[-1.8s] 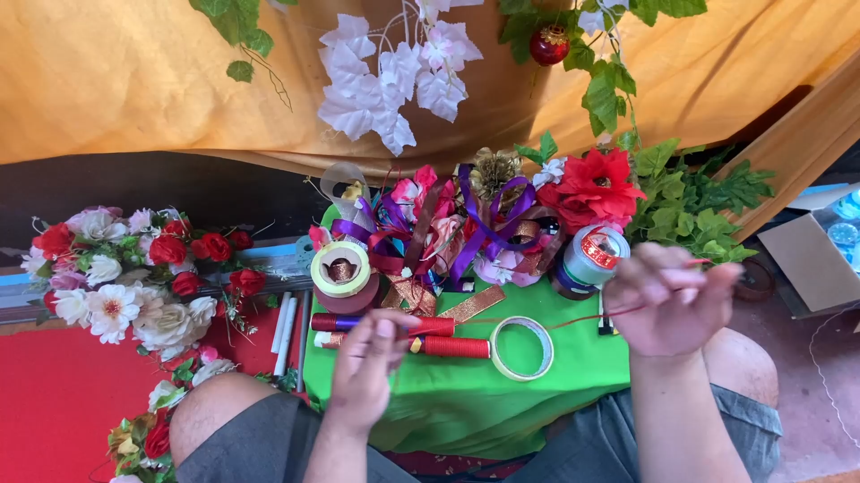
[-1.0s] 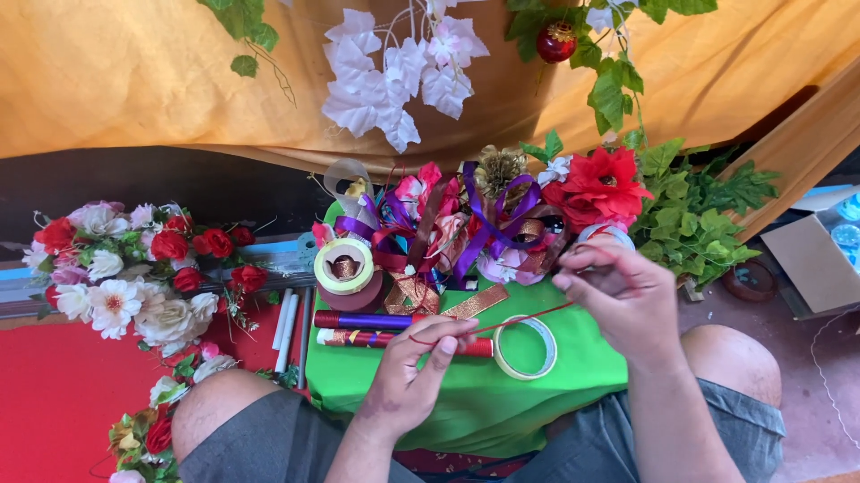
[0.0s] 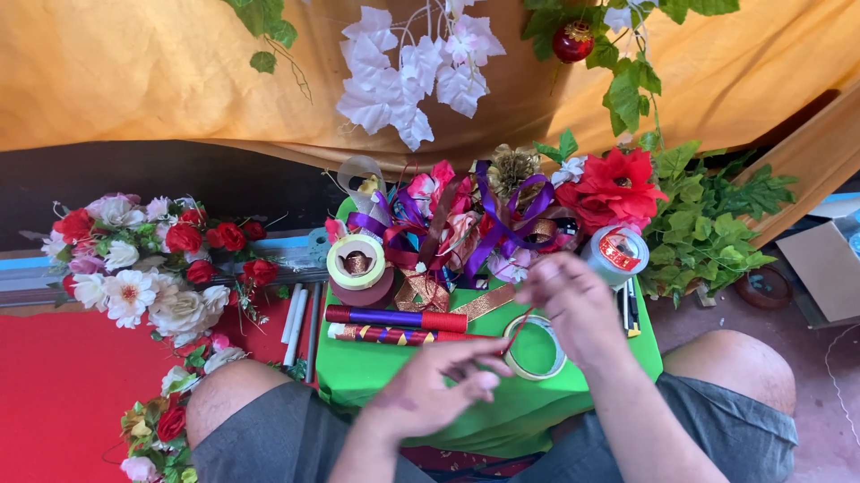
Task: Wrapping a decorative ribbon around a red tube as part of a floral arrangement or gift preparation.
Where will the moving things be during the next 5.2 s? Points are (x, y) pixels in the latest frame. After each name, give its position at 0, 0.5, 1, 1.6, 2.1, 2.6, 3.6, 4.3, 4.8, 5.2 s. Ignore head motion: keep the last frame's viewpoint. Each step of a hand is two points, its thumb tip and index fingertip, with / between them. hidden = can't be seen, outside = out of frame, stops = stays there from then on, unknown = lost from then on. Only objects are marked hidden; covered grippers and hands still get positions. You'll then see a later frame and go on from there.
red tube with purple and gold ribbon pattern: (414, 338) (414, 338) (413, 338) (391, 318) (433, 324) (442, 346) (453, 355) (434, 354) (415, 358) (401, 348)
thin red ribbon: (519, 326) (533, 319) (548, 313) (548, 313) (513, 329) (504, 319) (500, 322) (489, 317) (493, 323) (507, 324)
left hand: (495, 383)/(509, 343) (305, 314)/(312, 317) (282, 300)/(288, 311) (322, 318)/(362, 282) (449, 280)/(467, 265) (448, 296)/(474, 293) (471, 313)/(490, 311) (463, 317)/(486, 305) (479, 325)/(484, 304) (482, 326)/(477, 305)
right hand: (542, 273)/(535, 274) (473, 357)/(478, 328) (472, 355)/(476, 335) (457, 355)/(466, 330) (509, 311)/(489, 315) (509, 302)/(493, 297) (513, 299)/(509, 295) (486, 322)/(492, 316) (493, 321)/(496, 317) (492, 326)/(495, 320)

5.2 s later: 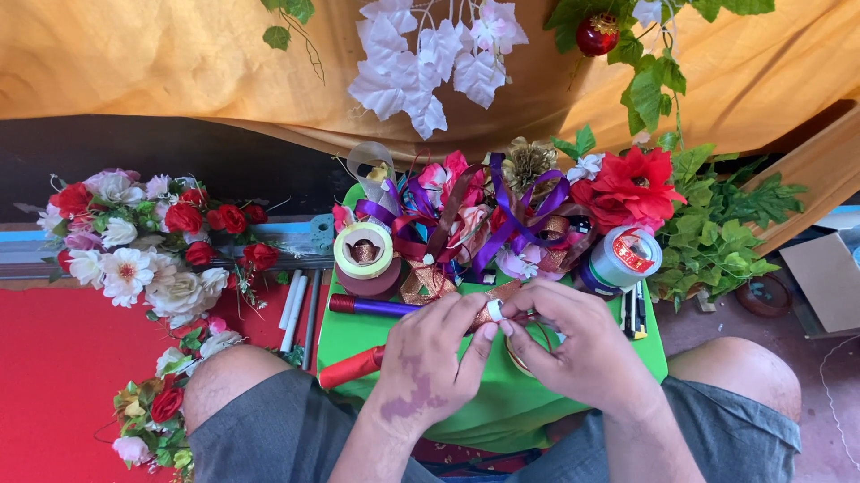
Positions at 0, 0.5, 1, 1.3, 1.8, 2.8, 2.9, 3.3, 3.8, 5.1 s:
red tube with purple and gold ribbon pattern: (414, 343) (405, 340) (403, 337) (385, 338) stops
thin red ribbon: (516, 322) (504, 319) (503, 322) (492, 325) (507, 325) (506, 329) (506, 328) (508, 325) (502, 329) (498, 322)
left hand: (493, 324)/(487, 302) (485, 326)/(481, 301) (483, 328)/(476, 304) (472, 326)/(465, 298) (485, 344)/(482, 322) (484, 345)/(480, 319) (484, 344)/(478, 325) (486, 348)/(479, 331) (482, 349)/(477, 335) (489, 335)/(478, 324)

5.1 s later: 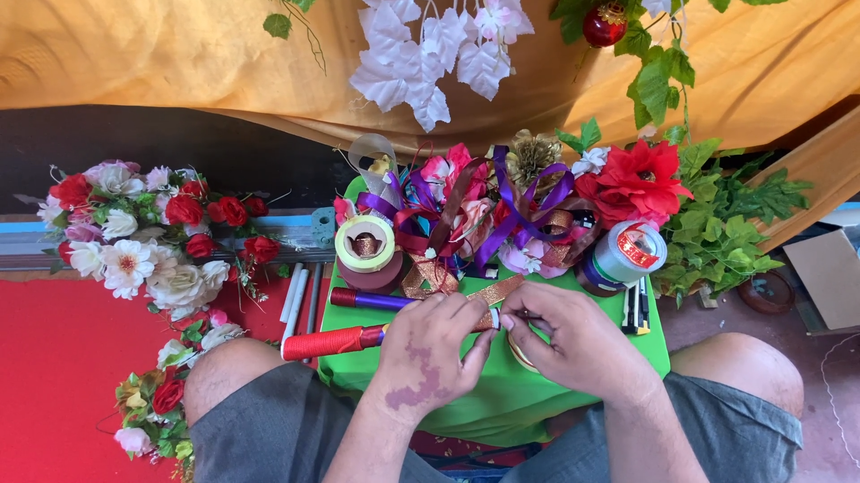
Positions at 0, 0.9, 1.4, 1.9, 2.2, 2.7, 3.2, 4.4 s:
left hand: (491, 330)/(481, 319) (488, 331)/(483, 312) (487, 320)/(478, 305) (499, 337)/(489, 324) (493, 328)/(488, 308) (490, 326)/(483, 305) (505, 336)/(487, 327) (478, 313)/(474, 290)
right hand: (505, 321)/(509, 327) (509, 320)/(511, 331) (502, 325)/(503, 329) (508, 299)/(506, 301) (516, 322)/(520, 335) (500, 327)/(500, 333) (511, 300)/(508, 298) (491, 334)/(499, 342)

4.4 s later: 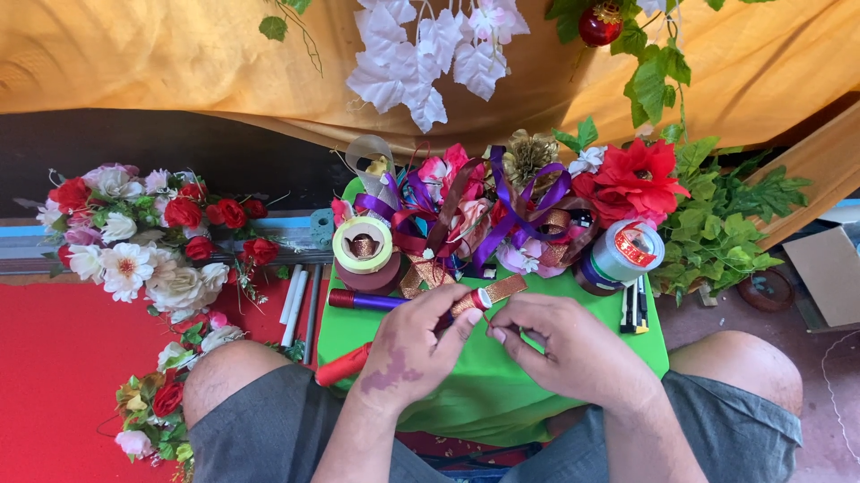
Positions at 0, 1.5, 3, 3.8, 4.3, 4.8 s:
red tube with purple and gold ribbon pattern: (406, 337) (443, 344) (423, 343) (429, 344) (407, 353) (395, 359)
thin red ribbon: (486, 317) (494, 302) (498, 299) (491, 302) (492, 313) (490, 325)
left hand: (475, 313)/(472, 290) (470, 299)/(492, 299) (478, 304)/(485, 299) (468, 298)/(473, 295) (479, 306)/(479, 311) (487, 336)/(471, 334)
right hand: (489, 334)/(496, 341) (504, 308)/(514, 296) (507, 304)/(507, 284) (501, 313)/(501, 309) (496, 328)/(496, 326) (493, 326)/(488, 320)

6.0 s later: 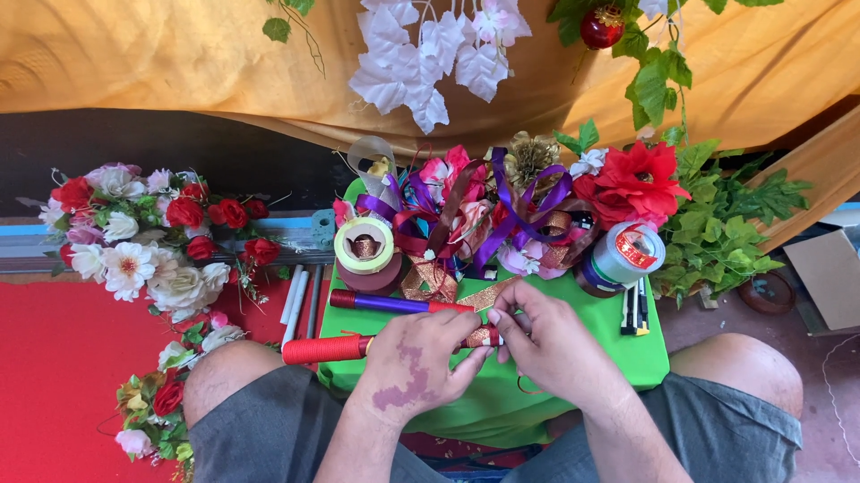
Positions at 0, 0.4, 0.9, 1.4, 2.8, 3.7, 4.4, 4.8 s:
left hand: (485, 350)/(472, 331) (488, 357)/(479, 339) (486, 361)/(478, 330) (470, 332)/(451, 322) (488, 354)/(487, 330) (480, 344)/(472, 328) (492, 361)/(475, 335) (483, 340)/(481, 310)
right hand: (493, 317)/(498, 325) (495, 324)/(508, 331) (496, 323)/(503, 335) (482, 350)/(489, 359) (503, 327)/(492, 330) (494, 328)/(495, 331) (495, 312)/(497, 323) (483, 351)/(478, 352)

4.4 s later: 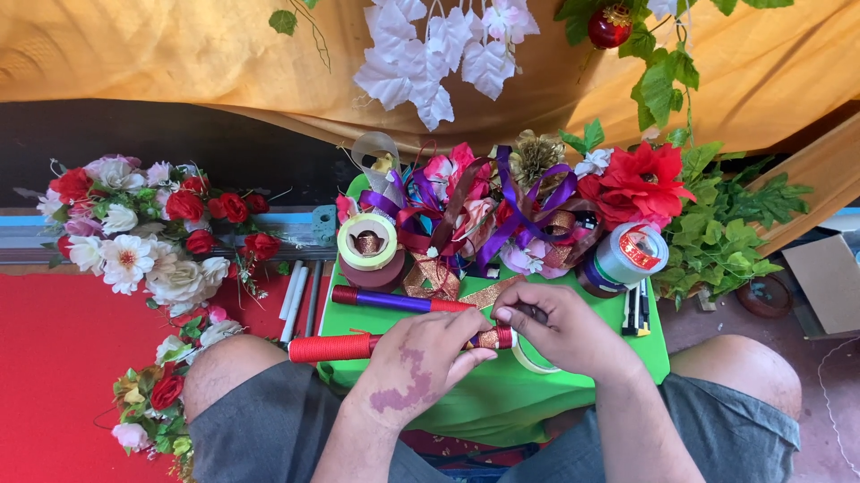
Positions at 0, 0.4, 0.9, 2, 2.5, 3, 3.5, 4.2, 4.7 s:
red tube with purple and gold ribbon pattern: (403, 345) (398, 341) (393, 345) (405, 346) (402, 343) (436, 328) (448, 337) (461, 371) (466, 374)
thin red ribbon: (505, 331) (494, 325) (492, 325) (506, 335) (499, 320) (486, 295) (489, 296) (496, 294) (498, 296)
left hand: (494, 359)/(477, 333) (486, 338)/(484, 308) (481, 340)/(472, 318) (495, 364)/(493, 324) (491, 343)/(487, 317) (465, 295)/(459, 291) (470, 294)/(463, 300) (474, 300)/(474, 311) (477, 302)/(478, 314)
right hand: (497, 310)/(499, 322) (485, 349)/(479, 349) (492, 337)/(494, 341) (495, 314)/(495, 329) (504, 317)/(490, 326) (492, 310)/(494, 290) (496, 311)/(493, 289) (500, 306)/(507, 290) (507, 308)/(514, 293)

